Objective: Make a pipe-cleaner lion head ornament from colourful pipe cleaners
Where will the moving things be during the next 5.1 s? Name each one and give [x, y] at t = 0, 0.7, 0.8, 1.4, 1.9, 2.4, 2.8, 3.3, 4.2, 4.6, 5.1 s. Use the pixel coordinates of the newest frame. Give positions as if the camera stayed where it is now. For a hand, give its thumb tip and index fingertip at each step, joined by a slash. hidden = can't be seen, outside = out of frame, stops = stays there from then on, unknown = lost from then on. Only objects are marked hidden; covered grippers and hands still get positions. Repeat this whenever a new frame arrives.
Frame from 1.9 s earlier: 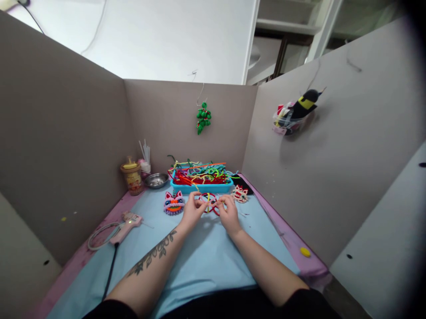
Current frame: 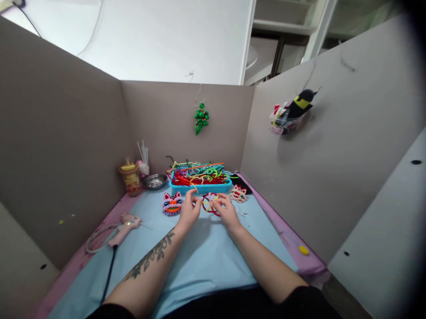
left hand: [202, 200]/[198, 191] [211, 204]/[202, 196] [210, 203]/[201, 196] [210, 204]/[201, 198] [208, 202]/[199, 197] [210, 203]/[202, 197] [211, 204]/[203, 197] [209, 203]/[202, 195] [208, 205]/[200, 199] [206, 203]/[199, 196] [210, 204]/[201, 198]

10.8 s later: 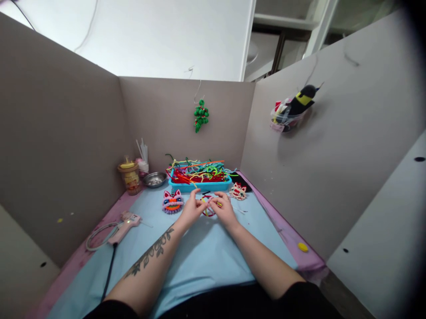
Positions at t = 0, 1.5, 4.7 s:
red, yellow and pink pipe-cleaner frame: [208, 206] [205, 202] [199, 196]
left hand: [208, 204]/[202, 190] [209, 201]/[196, 190] [201, 193]/[189, 191]
right hand: [210, 202]/[209, 204] [209, 202]/[210, 201] [243, 178]/[243, 171]

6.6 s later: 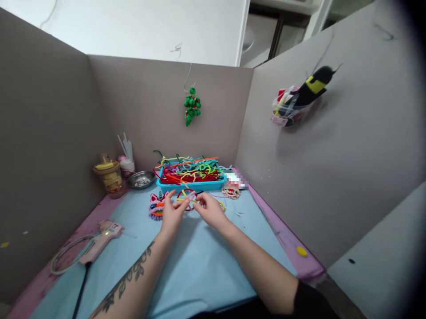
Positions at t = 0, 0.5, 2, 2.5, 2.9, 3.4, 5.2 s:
red, yellow and pink pipe-cleaner frame: [187, 200] [194, 204] [194, 205] [194, 206] [194, 205] [194, 206] [188, 205]
left hand: [188, 200]/[176, 192] [197, 206]/[186, 195] [198, 207]/[187, 196] [198, 209]/[191, 197] [195, 204]/[186, 197] [195, 205]/[184, 197] [190, 202]/[182, 197]

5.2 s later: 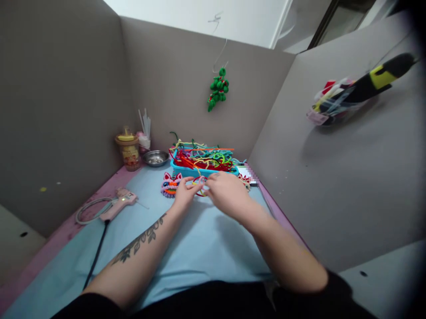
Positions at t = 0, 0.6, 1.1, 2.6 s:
red, yellow and pink pipe-cleaner frame: [200, 187] [209, 191] [207, 192] [209, 187]
left hand: [203, 185]/[194, 179] [212, 192]/[204, 182] [210, 191]/[201, 181] [209, 189]/[200, 178]

